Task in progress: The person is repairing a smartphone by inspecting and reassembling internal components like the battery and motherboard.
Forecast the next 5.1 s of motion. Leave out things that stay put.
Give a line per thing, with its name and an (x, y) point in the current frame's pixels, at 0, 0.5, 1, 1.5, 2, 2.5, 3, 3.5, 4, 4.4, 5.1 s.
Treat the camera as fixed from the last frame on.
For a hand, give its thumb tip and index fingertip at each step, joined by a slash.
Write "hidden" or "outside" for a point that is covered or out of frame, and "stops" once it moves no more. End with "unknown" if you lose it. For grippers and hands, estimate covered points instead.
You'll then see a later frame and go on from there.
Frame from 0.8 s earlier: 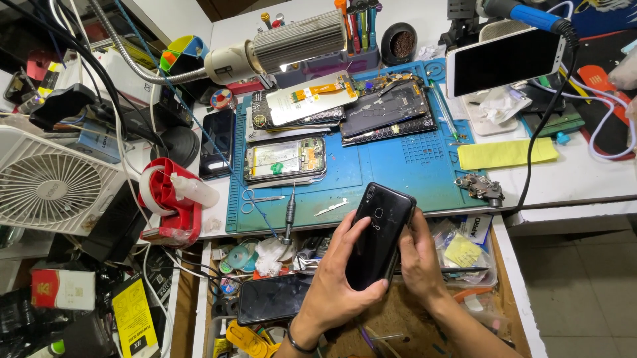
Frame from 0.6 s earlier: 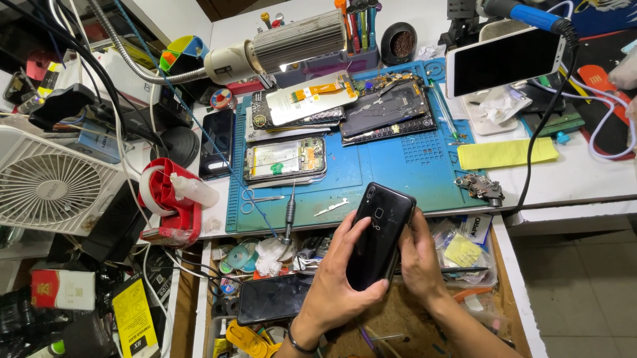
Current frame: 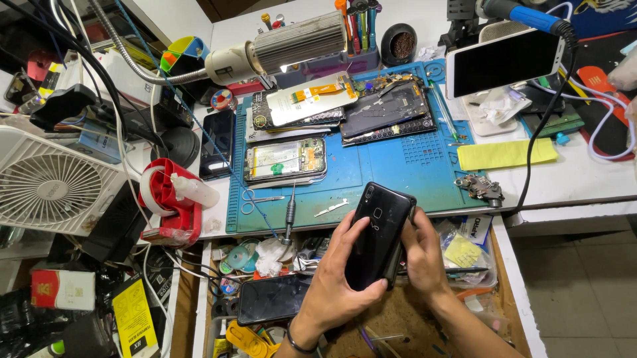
smartphone body with white battery: (384, 239) (382, 239) (382, 239) (379, 237) (368, 227) (368, 229) (385, 224) (380, 223) (371, 226) stops
black phone back cover: (376, 237) (367, 235) (368, 235) (354, 230) (397, 248) (412, 258) (426, 250) (420, 252) (407, 253) stops
black precision screwdriver: (291, 212) (291, 212) (291, 212) (291, 212) (291, 212) (291, 212) (291, 212) (288, 208) (284, 201) (257, 216) (315, 206)
left hand: (383, 282)/(370, 218) (372, 278)/(361, 214) (374, 278)/(361, 214) (361, 268)/(347, 208) (410, 290)/(406, 264) (347, 241)/(341, 213) (364, 240)/(358, 215) (292, 216)/(283, 201) (282, 214)/(280, 203) (270, 218)/(265, 209) (325, 211)/(319, 209)
right hand: (402, 218)/(385, 208) (396, 217)/(381, 203) (397, 218)/(383, 203) (396, 226)/(383, 202) (430, 212)/(394, 231) (418, 205)/(384, 225) (418, 207)/(393, 221) (410, 209)/(385, 224) (414, 214)/(387, 228) (412, 216)/(384, 229) (434, 228)/(402, 239)

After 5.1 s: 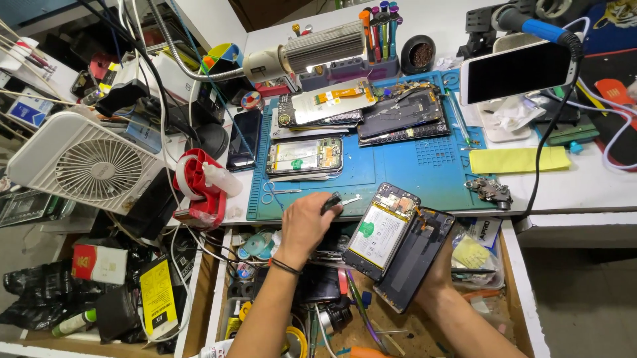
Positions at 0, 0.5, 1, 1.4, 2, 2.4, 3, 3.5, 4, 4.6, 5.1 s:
smartphone body with white battery: (381, 231) (382, 231) (387, 236) (390, 236) (376, 242) (370, 248) (369, 249) stops
black phone back cover: (415, 259) (414, 261) (421, 268) (424, 269) (415, 268) (411, 270) (409, 271) (408, 271) (408, 272) (406, 274) (403, 269)
black precision screwdriver: (329, 204) (352, 210) (368, 227) (367, 230) (359, 227) (359, 224) (356, 225) (360, 225) (360, 230) (364, 229) (369, 230)
small flat metal blade: (349, 200) (362, 202) (378, 204) (377, 209) (376, 215) (377, 218) (375, 220) (377, 218) (377, 221) hidden hidden
left hand: (338, 209)/(333, 207) (354, 216)/(356, 205) (361, 214)/(375, 215) (358, 219)/(370, 216) (356, 222)/(369, 222) (359, 223)/(365, 220) (355, 223)/(365, 219) (358, 224)/(365, 221) (355, 230)/(365, 223) (362, 231)/(371, 222) (368, 230)/(377, 218)
right hand: (444, 234)/(412, 243) (449, 242)/(415, 251) (453, 248)/(418, 255) (449, 247)/(416, 255) (450, 243)/(416, 251) (451, 240)/(416, 248) (449, 239)/(413, 246) (448, 237)/(411, 245) (444, 234)/(407, 241) (445, 234)/(407, 242) (424, 208)/(375, 222)

